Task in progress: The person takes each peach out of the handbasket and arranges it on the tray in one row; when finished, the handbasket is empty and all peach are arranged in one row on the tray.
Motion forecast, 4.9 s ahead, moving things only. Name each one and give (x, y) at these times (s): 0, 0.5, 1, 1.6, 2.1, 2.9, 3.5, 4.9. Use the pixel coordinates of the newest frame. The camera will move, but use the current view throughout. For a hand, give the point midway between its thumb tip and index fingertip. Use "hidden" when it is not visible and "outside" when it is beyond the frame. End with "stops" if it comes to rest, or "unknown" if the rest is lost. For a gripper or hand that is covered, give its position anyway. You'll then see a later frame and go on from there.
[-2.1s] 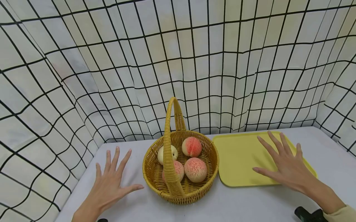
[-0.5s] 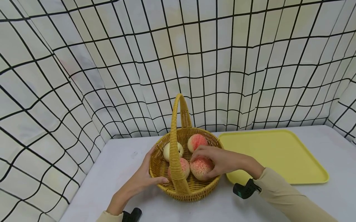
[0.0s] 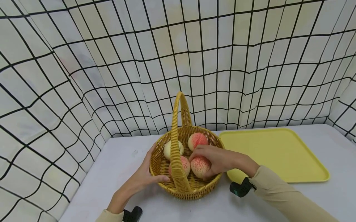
pale pink speckled peach: (201, 166) (209, 153) (243, 139) (236, 153) (233, 150) stops
right hand: (188, 169) (197, 156) (229, 141) (223, 153) (220, 149) (209, 143) (173, 161) (170, 169)

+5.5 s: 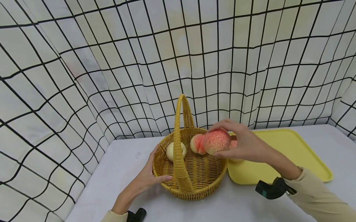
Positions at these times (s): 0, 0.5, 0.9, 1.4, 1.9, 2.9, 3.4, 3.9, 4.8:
red and cream speckled peach: (216, 142) (246, 136) (258, 141) (260, 151) (259, 151) stops
right hand: (204, 144) (233, 136) (245, 142) (247, 151) (245, 150) (245, 148) (245, 142) (207, 137) (188, 149)

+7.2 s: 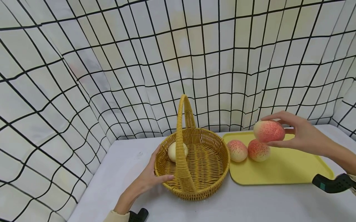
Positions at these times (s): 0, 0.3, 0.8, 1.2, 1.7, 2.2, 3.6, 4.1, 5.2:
red-blushed peach: (269, 131) (279, 136) (286, 145) (285, 148) stops
right hand: (257, 133) (267, 136) (272, 144) (270, 147) (268, 146) (272, 144) (172, 144) (165, 150) unknown

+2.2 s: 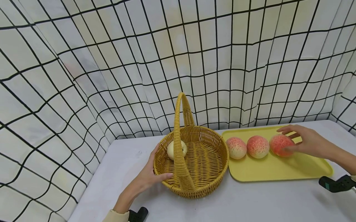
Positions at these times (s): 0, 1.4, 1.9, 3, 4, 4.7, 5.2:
pale yellow peach: (177, 150) (177, 150) (176, 151) hidden (250, 128) (306, 127) (312, 141)
right hand: (271, 141) (171, 142) (164, 149) unknown

